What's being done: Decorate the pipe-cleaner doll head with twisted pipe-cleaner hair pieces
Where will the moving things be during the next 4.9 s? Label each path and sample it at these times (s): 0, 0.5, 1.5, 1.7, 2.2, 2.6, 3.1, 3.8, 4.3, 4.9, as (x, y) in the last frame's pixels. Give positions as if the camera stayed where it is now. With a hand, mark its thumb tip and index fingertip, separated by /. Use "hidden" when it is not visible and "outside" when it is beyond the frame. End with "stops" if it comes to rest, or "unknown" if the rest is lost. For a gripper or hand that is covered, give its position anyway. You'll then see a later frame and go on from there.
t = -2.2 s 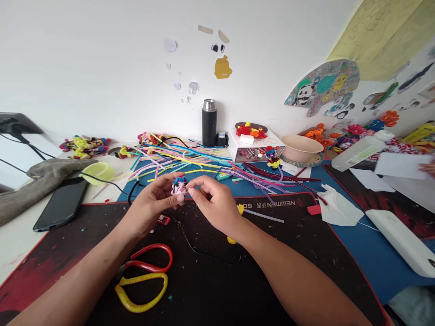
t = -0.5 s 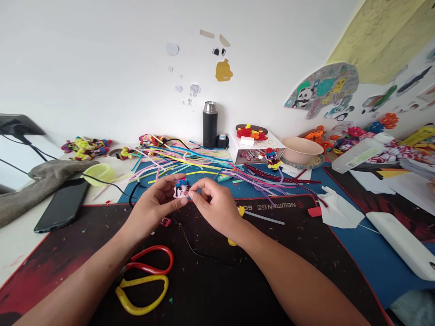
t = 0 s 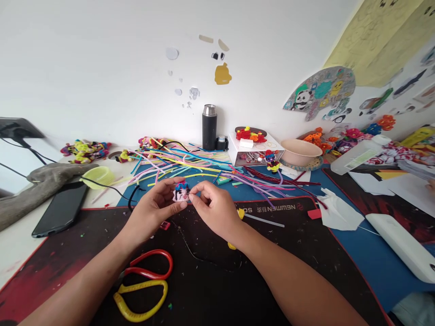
left hand: (190, 202)/(185, 180) (190, 202)/(186, 181) (189, 201)/(185, 181) (190, 202)/(185, 182) (188, 202)/(184, 181) (181, 195)/(177, 177) (180, 195)/(177, 182) (180, 193)/(179, 182) (179, 191)/(175, 178) (156, 180)/(148, 186)

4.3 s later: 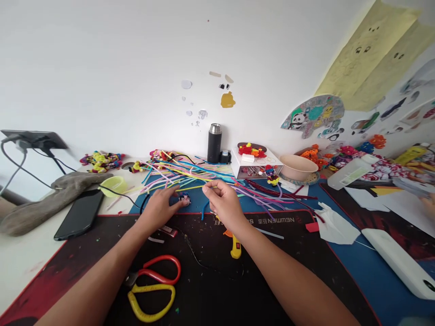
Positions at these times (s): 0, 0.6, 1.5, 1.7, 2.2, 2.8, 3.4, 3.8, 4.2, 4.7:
small flat red case: (168, 231) (168, 231) (166, 234) (166, 235) (171, 221) (186, 223) (186, 217) stops
left hand: (185, 201)/(182, 188) (167, 190)/(159, 196) (165, 232)/(164, 230) (168, 233)/(165, 232) (174, 222)/(163, 224) (186, 227)/(182, 224) (187, 216)/(185, 215) (176, 197)/(173, 196) (171, 193)/(165, 196) (171, 193)/(167, 196)
right hand: (201, 186)/(205, 191) (214, 182)/(215, 185) (207, 190)/(208, 193) (206, 190)/(208, 193) (203, 194)/(204, 197) stops

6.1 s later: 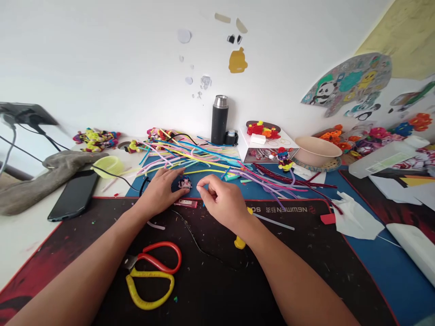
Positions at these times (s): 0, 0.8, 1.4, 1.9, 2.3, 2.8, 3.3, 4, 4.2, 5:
pipe-cleaner doll head: (184, 184) (184, 181) (184, 183) (183, 181) (192, 185) (197, 190) (198, 190) (198, 189) stops
left hand: (188, 187)/(186, 168) (185, 185)/(187, 164) (185, 187)/(188, 168) (186, 184)/(187, 167) (192, 189)/(195, 170) (195, 196)/(200, 174) (194, 197)/(198, 174) (196, 198)/(197, 176) (199, 200)/(197, 175) (197, 196)/(195, 177)
right hand: (199, 186)/(198, 188) (199, 188)/(199, 190) (197, 191)/(196, 191) (198, 190)/(197, 192) (203, 180)/(202, 179) (201, 178)/(203, 179) (203, 177)/(206, 180) stops

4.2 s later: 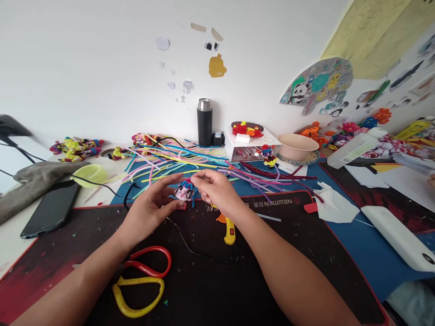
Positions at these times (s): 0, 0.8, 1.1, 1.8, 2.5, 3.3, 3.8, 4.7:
pipe-cleaner doll head: (184, 190) (182, 189) (182, 188) (182, 188) (182, 186) (181, 192) (179, 190) (174, 188)
left hand: (186, 201)/(184, 177) (183, 197)/(181, 179) (183, 196)/(181, 180) (181, 194)/(180, 179) (181, 194)/(179, 178) (185, 200)/(183, 182) (183, 198)/(180, 183) (178, 191)/(171, 184)

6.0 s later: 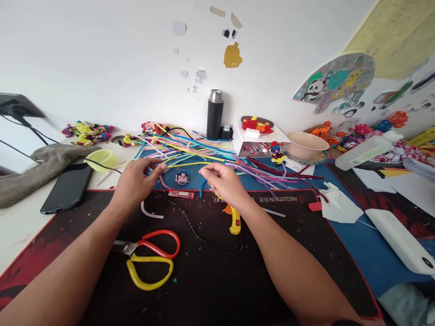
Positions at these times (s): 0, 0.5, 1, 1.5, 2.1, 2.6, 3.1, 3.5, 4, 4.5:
pipe-cleaner doll head: (181, 177) (181, 177) (181, 177) (182, 177) (181, 177) (181, 177) (180, 177) (179, 174) (174, 167) (172, 167)
left hand: (168, 165)/(164, 163) (165, 167)/(159, 174) (178, 174)/(176, 168) (185, 182)/(184, 166) (184, 179)/(184, 171) (183, 180)/(184, 172) (182, 179)/(183, 171) (182, 178)/(182, 168) (176, 174)/(173, 163) (168, 173)/(171, 162)
right hand: (197, 170)/(201, 174) (202, 163)/(205, 171) (206, 159)/(206, 170) (204, 165)/(204, 175) (200, 171)/(200, 180) (199, 172)/(200, 181) (197, 176)/(197, 184) (196, 178)/(195, 185) stops

